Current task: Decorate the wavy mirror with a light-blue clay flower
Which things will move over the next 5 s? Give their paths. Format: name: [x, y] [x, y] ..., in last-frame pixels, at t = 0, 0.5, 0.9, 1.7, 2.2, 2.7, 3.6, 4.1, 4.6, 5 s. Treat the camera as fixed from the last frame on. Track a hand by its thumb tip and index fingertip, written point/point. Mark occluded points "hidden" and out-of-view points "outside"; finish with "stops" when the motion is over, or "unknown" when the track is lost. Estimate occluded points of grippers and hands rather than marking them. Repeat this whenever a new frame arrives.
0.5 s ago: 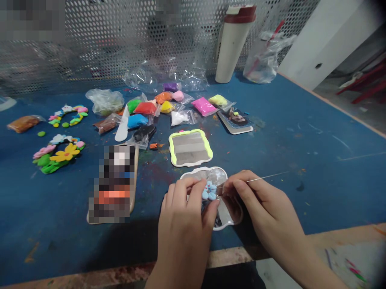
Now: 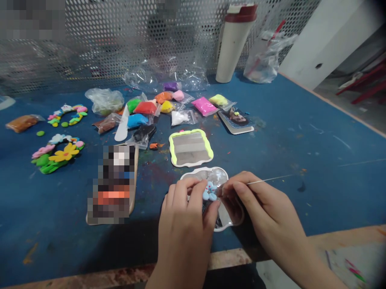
thin metal wire: [258, 181] [258, 181] [260, 181] [293, 185] [304, 191] [307, 201] [317, 198] [310, 193] [307, 191] [306, 191]
left hand: [206, 200]/[209, 184] [207, 199]/[208, 184] [206, 200]/[207, 185] [191, 201]/[196, 205] [194, 206]/[200, 217] [201, 205]/[216, 195] [204, 204]/[215, 200] [210, 209]/[217, 214] [211, 211]/[219, 216] [214, 213]/[222, 219]
right hand: [233, 182]/[226, 198] [233, 181]/[226, 197] [235, 181]/[227, 196] [264, 178]/[243, 187] [267, 181]/[247, 181] [258, 185]/[242, 195] [264, 191]/[245, 193] [266, 196]/[250, 208] [269, 195]/[254, 217] [265, 194]/[253, 218]

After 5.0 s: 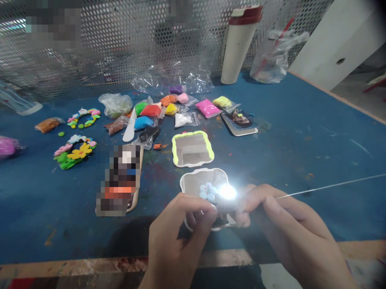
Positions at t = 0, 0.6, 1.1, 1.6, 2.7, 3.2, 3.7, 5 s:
thin metal wire: [296, 193] [294, 193] [293, 192] [294, 192] [294, 193] [294, 193] [294, 194] [276, 187]
left hand: [209, 212]/[216, 217] [209, 212]/[218, 216] [209, 214]/[217, 215] [207, 213]/[218, 214] [210, 216]/[221, 219] [209, 216]/[220, 217] [208, 217]/[219, 218] [200, 212]/[207, 214]
right hand: [257, 195]/[243, 217] [258, 197]/[246, 222] [259, 196]/[246, 218] [256, 196]/[242, 215] [256, 196]/[241, 217] [254, 197]/[242, 216] [256, 200]/[240, 218] [236, 185]/[228, 197]

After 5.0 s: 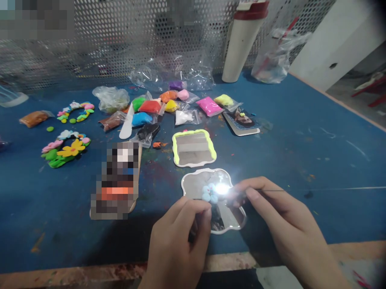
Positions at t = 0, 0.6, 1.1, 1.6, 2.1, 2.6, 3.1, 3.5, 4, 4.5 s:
thin metal wire: [286, 190] [288, 194] [284, 192] [280, 191] [278, 191] [285, 198] [281, 193] stops

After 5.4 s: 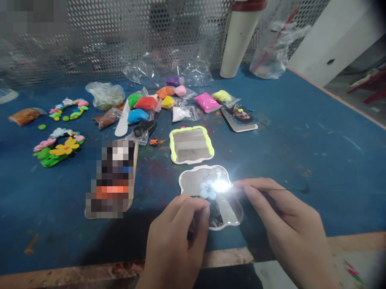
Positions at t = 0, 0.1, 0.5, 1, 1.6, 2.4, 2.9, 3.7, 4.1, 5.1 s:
thin metal wire: [283, 189] [283, 190] [284, 190] [326, 194] [342, 201] [320, 201] [291, 260] [291, 263] [288, 257] [287, 247]
tiny red clay piece: hidden hidden hidden hidden [205, 200] [203, 212] hidden hidden [225, 214] [211, 204]
left hand: [201, 211]/[209, 214] [202, 212]/[209, 214] [202, 211]/[209, 212] [200, 213]/[208, 213] [196, 205]/[211, 202] [203, 210]/[209, 225] [213, 208]/[222, 224] [222, 211]/[225, 240] [223, 213]/[234, 218] [212, 202]/[208, 183]
right hand: [244, 187]/[233, 191] [243, 188]/[232, 192] [242, 187]/[231, 193] [273, 184]/[258, 187] [269, 189]/[253, 190] [276, 194]/[258, 193] [230, 215]/[227, 212] [231, 222]/[223, 225] [236, 212]/[230, 210] [240, 207]/[231, 209]

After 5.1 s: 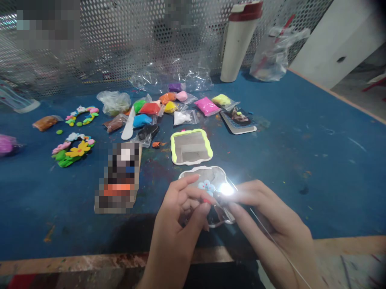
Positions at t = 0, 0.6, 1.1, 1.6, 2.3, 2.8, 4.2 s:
thin metal wire: [271, 239] [272, 240] [271, 240] [270, 240] [270, 241] [272, 242] [274, 230]
left hand: [207, 199]/[204, 182] [207, 204]/[216, 204] [210, 205]/[214, 202] [207, 202]/[213, 206] [208, 206]/[214, 212] [213, 210]/[216, 214] [196, 220]/[206, 209]
right hand: [232, 203]/[222, 205] [230, 206]/[220, 208] [229, 204]/[218, 202] [229, 206]/[219, 208] [229, 204]/[220, 210] [224, 215]/[217, 211] [225, 203]/[230, 215]

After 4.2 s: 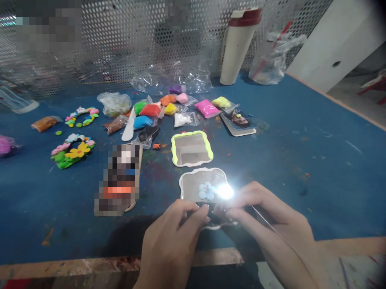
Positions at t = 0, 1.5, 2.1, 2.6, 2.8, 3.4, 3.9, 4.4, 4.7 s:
tiny red clay piece: hidden hidden [217, 208] [214, 206] [213, 206] [209, 203] hidden hidden hidden
left hand: [197, 222]/[207, 211] [210, 207]/[222, 208] [216, 211]/[224, 212] [206, 201]/[211, 208] [203, 201]/[211, 211] [209, 203]/[214, 205] [207, 201]/[219, 204] [209, 205]/[218, 211] [214, 207]/[220, 217]
right hand: [227, 204]/[232, 217] [228, 214]/[221, 212] [229, 211]/[221, 209] [229, 211]/[223, 213] stops

